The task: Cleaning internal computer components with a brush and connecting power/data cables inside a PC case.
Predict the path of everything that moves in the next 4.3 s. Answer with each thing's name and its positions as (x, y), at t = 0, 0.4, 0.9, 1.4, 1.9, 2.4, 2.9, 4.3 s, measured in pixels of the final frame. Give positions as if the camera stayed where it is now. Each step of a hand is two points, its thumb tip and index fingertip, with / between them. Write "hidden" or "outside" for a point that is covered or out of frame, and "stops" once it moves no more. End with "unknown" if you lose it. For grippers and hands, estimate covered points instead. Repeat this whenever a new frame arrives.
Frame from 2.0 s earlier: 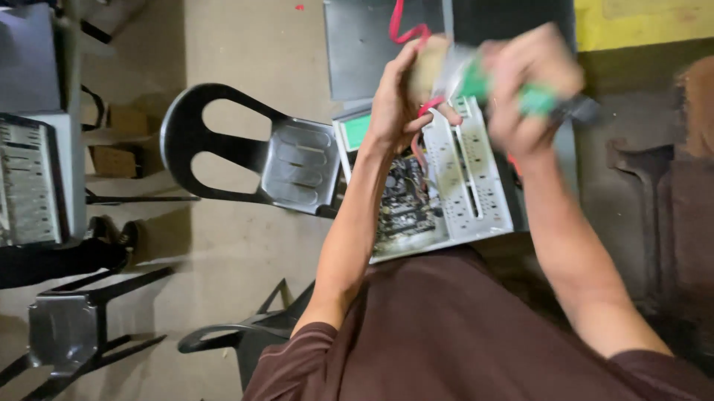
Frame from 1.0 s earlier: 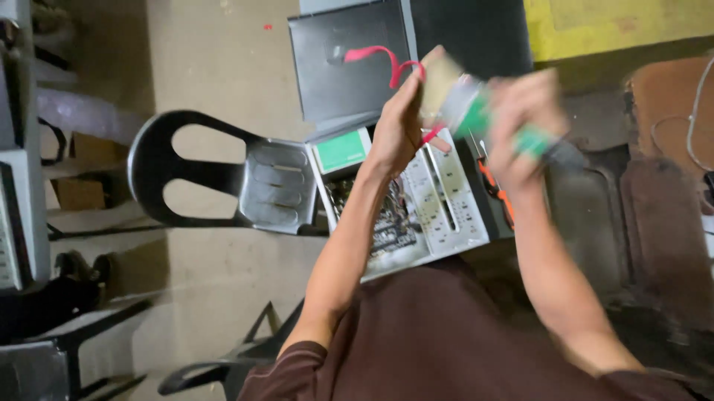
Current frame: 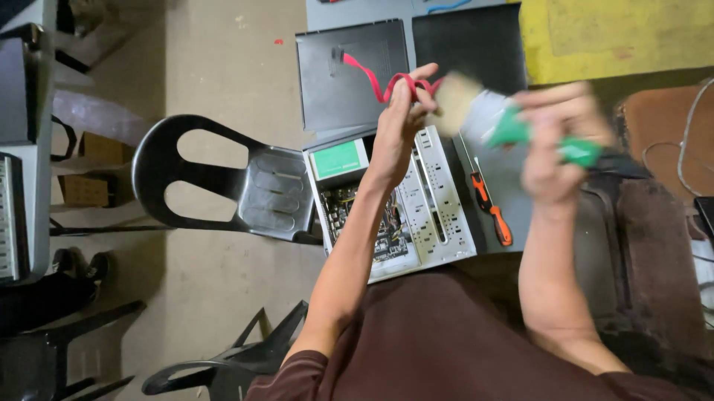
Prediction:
green-handled paintbrush: (520, 127) (525, 147) (486, 173) (486, 152) (481, 146) (478, 151) (483, 136) (426, 180)
red SATA cable: (402, 85) (388, 120) (382, 111) (393, 103) (399, 110) (396, 134) (400, 116) (377, 133)
left hand: (403, 86)/(431, 99) (398, 98)/(392, 131) (390, 130)/(386, 135) (384, 128)/(384, 129) (390, 116)/(392, 122) (410, 97)/(412, 112) (400, 96)/(382, 111) (374, 100)/(388, 95)
right hand: (538, 114)/(526, 127) (535, 120)/(517, 136) (495, 147)/(482, 158) (498, 132)/(482, 142) (492, 117)/(476, 133) (490, 124)/(475, 139) (493, 116)/(479, 131) (434, 159)/(428, 164)

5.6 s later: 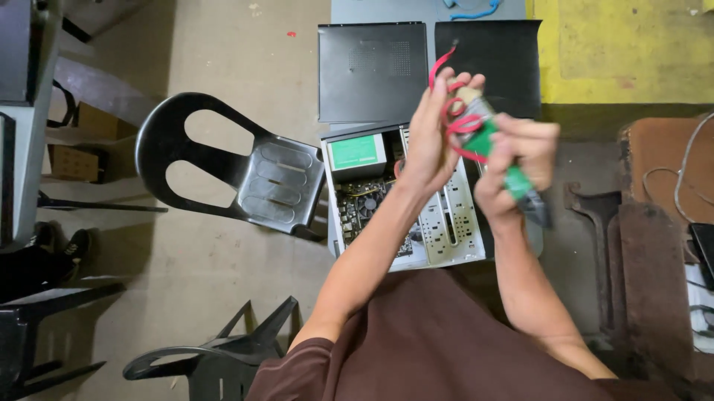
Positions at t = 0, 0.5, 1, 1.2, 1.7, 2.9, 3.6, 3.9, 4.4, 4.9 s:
green-handled paintbrush: (496, 154) (473, 151) (503, 128) (489, 141) (558, 119) (533, 134) (554, 102) (492, 123) (576, 94) (589, 129)
red SATA cable: (453, 109) (431, 107) (440, 125) (443, 99) (436, 119) (449, 139) (455, 136) (431, 140) (439, 143) (452, 144)
left hand: (438, 80)/(453, 70) (429, 77)/(445, 61) (418, 76)/(448, 67) (429, 80)/(443, 68) (425, 89)/(456, 85) (445, 75)/(475, 59) (440, 80)/(472, 72) (418, 78)/(451, 79) (437, 99)/(463, 87) (451, 101)/(475, 98)
right hand: (511, 137)/(501, 137) (490, 131)/(479, 138) (510, 118)/(498, 124) (498, 122)/(487, 129) (584, 105)/(563, 115) (562, 111)/(545, 119) (574, 95)/(555, 101) (549, 90)/(530, 106) (611, 81)/(587, 93) (642, 100)/(615, 113)

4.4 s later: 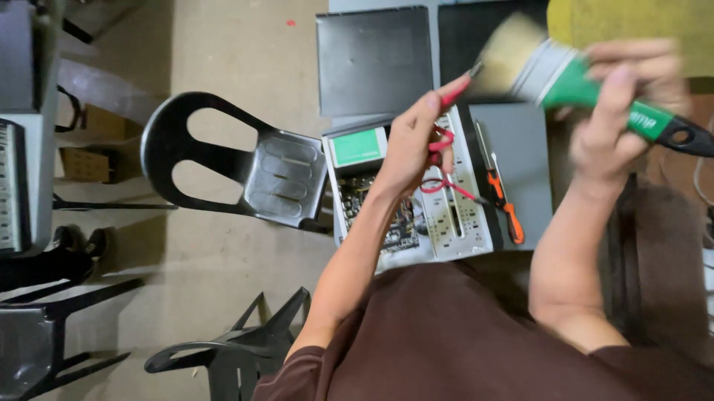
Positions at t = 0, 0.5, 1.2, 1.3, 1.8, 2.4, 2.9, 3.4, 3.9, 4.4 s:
green-handled paintbrush: (586, 89) (600, 125) (601, 133) (652, 93) (622, 123) (461, 173) (477, 155) (488, 137) (502, 150) (487, 156)
red SATA cable: (442, 143) (455, 142) (462, 135) (473, 131) (412, 125) (406, 131) (411, 124) (437, 130) (437, 124) (429, 112)
left hand: (438, 98)/(466, 82) (453, 98)/(479, 93) (472, 119)/(482, 118) (470, 117)/(486, 119) (405, 87)/(433, 70) (404, 112)/(427, 112) (401, 110)/(425, 99) (420, 109)/(447, 95) (432, 97)/(464, 99) (429, 100)/(451, 98)
right hand: (624, 75)/(598, 87) (658, 94)/(628, 107) (640, 119)/(617, 111) (672, 69)/(650, 82) (656, 114)/(629, 120) (459, 163)/(465, 177) (480, 123)/(478, 140) (493, 106)/(485, 122) (509, 112)/(505, 138) (491, 127)/(481, 143)

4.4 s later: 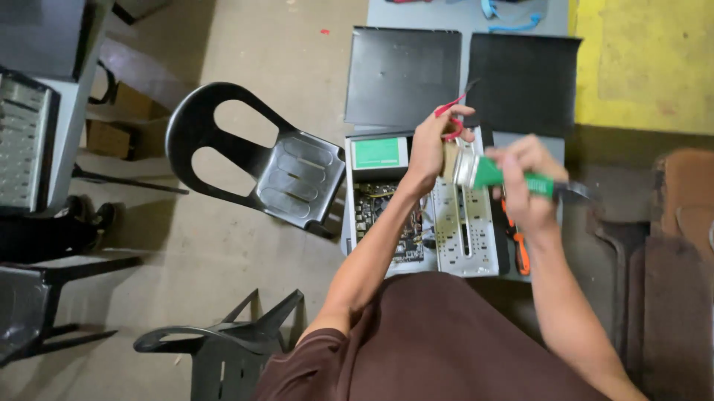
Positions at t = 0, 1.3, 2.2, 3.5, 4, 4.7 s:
green-handled paintbrush: (508, 177) (538, 152) (562, 174) (569, 205) (559, 192) (532, 202)
red SATA cable: (455, 128) (472, 143) (459, 146) (472, 141) (448, 136) (453, 131)
left hand: (457, 116)/(478, 118) (474, 117)/(492, 128) (453, 106)/(485, 126) (488, 137)/(507, 162) (475, 140)/(499, 136) (479, 134)/(508, 136)
right hand: (517, 149)/(503, 164) (544, 138)/(528, 176) (572, 141)/(561, 165) (565, 169)/(539, 174) (545, 189)/(543, 178) (503, 182)/(516, 185)

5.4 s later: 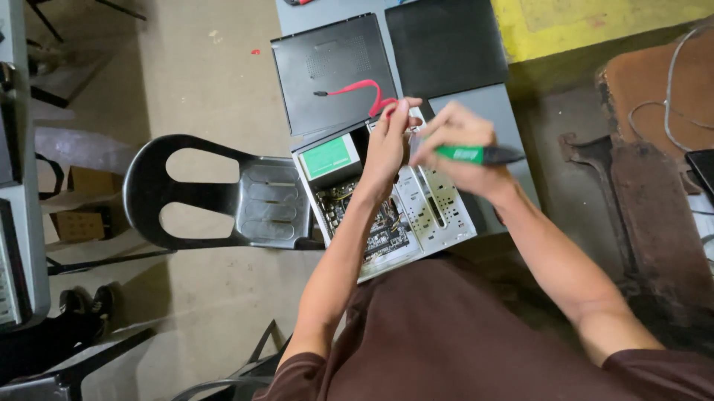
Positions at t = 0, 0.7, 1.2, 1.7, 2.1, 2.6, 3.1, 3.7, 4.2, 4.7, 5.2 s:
green-handled paintbrush: (452, 153) (419, 121) (426, 123) (418, 158) (437, 128) (433, 147) (429, 148) (500, 131) (427, 161) (480, 117) (460, 132)
red SATA cable: (379, 105) (344, 120) (339, 110) (341, 114) (343, 117) (355, 115) (358, 119) (361, 118) (350, 119) (370, 120) (389, 108)
left hand: (404, 104)/(419, 101) (363, 107)/(372, 95) (364, 120)/(364, 96) (356, 110)/(369, 105) (361, 112)/(370, 107) (367, 108)/(397, 104) (366, 113)/(401, 111) (372, 115)/(404, 99) (360, 125)/(375, 135) (383, 122)/(400, 129) (399, 111)/(425, 111)
right hand: (410, 154)/(421, 158) (385, 113)/(399, 129) (397, 108)/(403, 125) (381, 150)/(397, 158) (409, 127)/(418, 138) (405, 136)/(416, 148) (398, 132)/(401, 148) (490, 97)/(479, 117) (411, 136)/(416, 157) (461, 98)/(450, 123) (435, 115)/(427, 136)

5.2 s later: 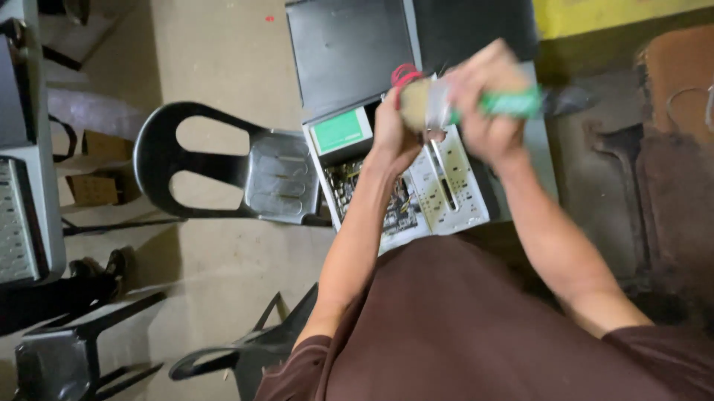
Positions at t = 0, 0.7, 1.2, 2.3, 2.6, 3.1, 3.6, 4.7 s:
green-handled paintbrush: (482, 105) (529, 101) (452, 138) (423, 123) (407, 144) (394, 147) (404, 156) (462, 122)
red SATA cable: (406, 78) (416, 77) (398, 70) (353, 96) (361, 103) (360, 101) (365, 109) (371, 102)
left hand: (417, 81)/(444, 83) (426, 84)/(434, 87) (409, 83)/(444, 58) (369, 101)/(388, 75) (343, 82)/(376, 74) (348, 85)/(377, 71) (355, 91)/(383, 74) (383, 84)/(418, 66)
right hand: (457, 84)/(445, 109) (507, 75)/(493, 103) (426, 115)/(423, 123) (392, 112)/(401, 115) (388, 95)/(392, 116) (369, 132)/(373, 142) (384, 126)/(383, 126) (436, 118)/(442, 129)

